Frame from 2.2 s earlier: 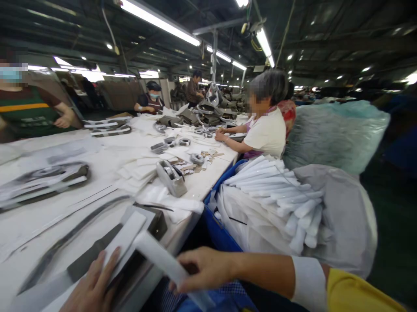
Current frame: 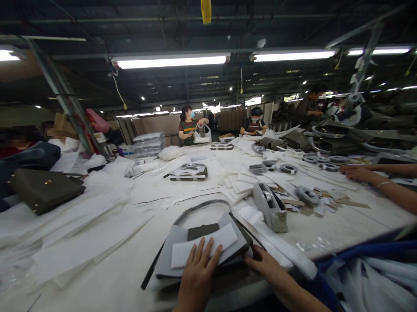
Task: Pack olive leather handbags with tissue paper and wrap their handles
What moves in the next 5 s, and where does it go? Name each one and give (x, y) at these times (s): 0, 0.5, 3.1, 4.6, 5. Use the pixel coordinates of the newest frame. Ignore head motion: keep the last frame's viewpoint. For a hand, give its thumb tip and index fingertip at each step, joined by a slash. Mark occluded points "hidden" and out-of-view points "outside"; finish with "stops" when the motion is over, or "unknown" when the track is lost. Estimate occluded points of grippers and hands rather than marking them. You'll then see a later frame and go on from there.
olive handbag with white padding: (202, 245) (197, 242) (188, 232) (189, 247) (188, 247)
white foam wrapping strip: hidden hidden (230, 270) (230, 270) (239, 270)
left hand: (206, 262)/(221, 246) (198, 262)/(208, 239) (183, 246)/(180, 224) (198, 261)/(210, 245) (212, 273)/(212, 250)
right hand: (244, 252)/(240, 245) (233, 241)/(231, 236) (211, 215)/(212, 211) (229, 261)/(217, 242) (231, 260)/(216, 251)

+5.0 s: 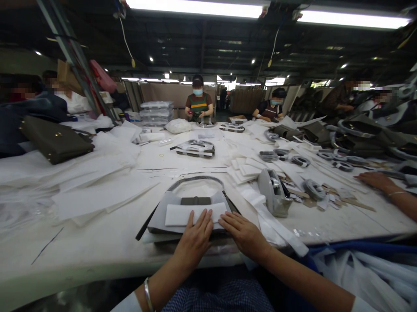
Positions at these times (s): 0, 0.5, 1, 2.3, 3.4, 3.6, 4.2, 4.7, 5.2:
white foam wrapping strip: (237, 241) (242, 242) (246, 239) hidden (242, 245) (242, 245) (226, 248) (226, 248) (227, 252)
left hand: (211, 239)/(214, 221) (210, 236)/(218, 218) (210, 236)/(218, 218) (214, 235)/(215, 213) (216, 235)/(221, 219) (214, 235)/(221, 219) (215, 236)/(221, 219) (213, 235)/(220, 219) (219, 231)/(223, 219)
right hand: (231, 232)/(218, 222) (210, 188)/(213, 185) (206, 183)/(209, 181) (228, 230)/(214, 224) (223, 213)/(217, 212) (237, 253)/(230, 238) (232, 259)/(226, 261) (229, 230)/(223, 231) (230, 234)/(224, 233)

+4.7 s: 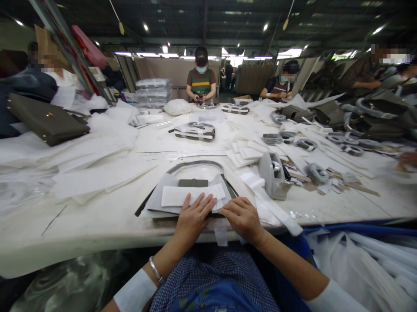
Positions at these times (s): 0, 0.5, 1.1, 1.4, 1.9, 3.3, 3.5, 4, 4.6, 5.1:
white foam wrapping strip: (220, 227) (221, 230) (222, 237) (223, 235) (221, 231) (218, 206) (218, 205) stops
left hand: (209, 214)/(216, 200) (215, 211)/(219, 200) (211, 210)/(218, 201) (211, 210)/(218, 201) (211, 211)/(219, 202) (210, 211)/(214, 209) (209, 211)/(216, 206) (207, 209)/(217, 202) stops
right hand: (223, 211)/(218, 212) (225, 215)/(219, 213) (228, 233)/(217, 229) (231, 232)/(218, 231) (232, 230)/(218, 232) (215, 195)/(216, 196) (215, 194)/(217, 194) (275, 177)/(272, 173) (282, 162)/(281, 166) (290, 194)/(290, 195)

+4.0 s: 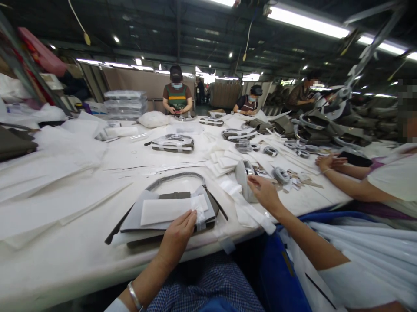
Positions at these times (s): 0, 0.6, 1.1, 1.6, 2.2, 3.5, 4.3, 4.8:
white foam wrapping strip: (199, 214) (199, 214) (200, 215) (200, 214) (200, 218) (199, 213) (198, 211) (197, 203)
left hand: (190, 224)/(199, 214) (189, 224)/(198, 213) (190, 224)/(199, 214) (191, 224)/(199, 214) (191, 224)/(198, 214) (193, 224)/(199, 222) (192, 227)/(199, 221) (154, 230)/(165, 213)
right hand: (248, 183)/(246, 179) (253, 168)/(253, 172) (262, 196)/(262, 197) (258, 207)/(256, 206) (199, 212)/(199, 211) (191, 196)/(191, 190) (196, 215)/(190, 203) (205, 223)/(190, 211)

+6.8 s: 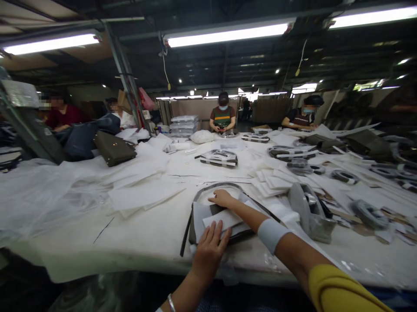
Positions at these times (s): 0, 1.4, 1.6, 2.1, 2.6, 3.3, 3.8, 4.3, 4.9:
olive handbag with white padding: (220, 220) (233, 224) (233, 225) (229, 226) (232, 227) (235, 226) (235, 225) (233, 225) (230, 223)
white foam wrapping strip: (227, 273) hidden hidden (227, 272) (226, 270) (221, 271) (228, 285) (221, 243) (221, 239)
left hand: (220, 240)/(231, 229) (221, 252)/(215, 235) (220, 251)/(214, 232) (221, 251)/(220, 233) (221, 253)/(220, 235) (220, 253)/(221, 234) (220, 252)/(221, 234) (216, 253)/(222, 239) (213, 253)/(218, 242)
right hand: (209, 200)/(212, 197) (224, 237)/(212, 235) (226, 246)/(216, 244) (214, 212)/(215, 214) (217, 227)/(212, 226) (231, 278)/(223, 279) (240, 294)/(228, 299) (229, 249)/(222, 252) (215, 227)/(216, 230)

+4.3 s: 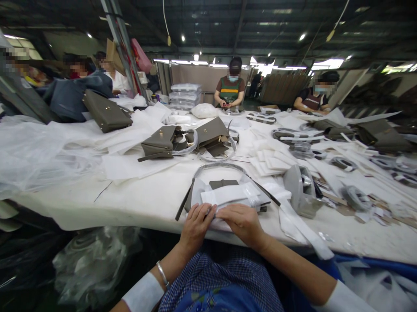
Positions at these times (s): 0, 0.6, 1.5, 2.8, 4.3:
left hand: (209, 218)/(216, 207) (207, 218)/(212, 209) (211, 218)/(214, 202) (211, 218)/(214, 202) (205, 216)/(209, 202)
right hand: (222, 215)/(216, 217) (211, 197)/(211, 200) (319, 185)/(317, 189) (330, 222)/(326, 219) (210, 206)/(210, 201)

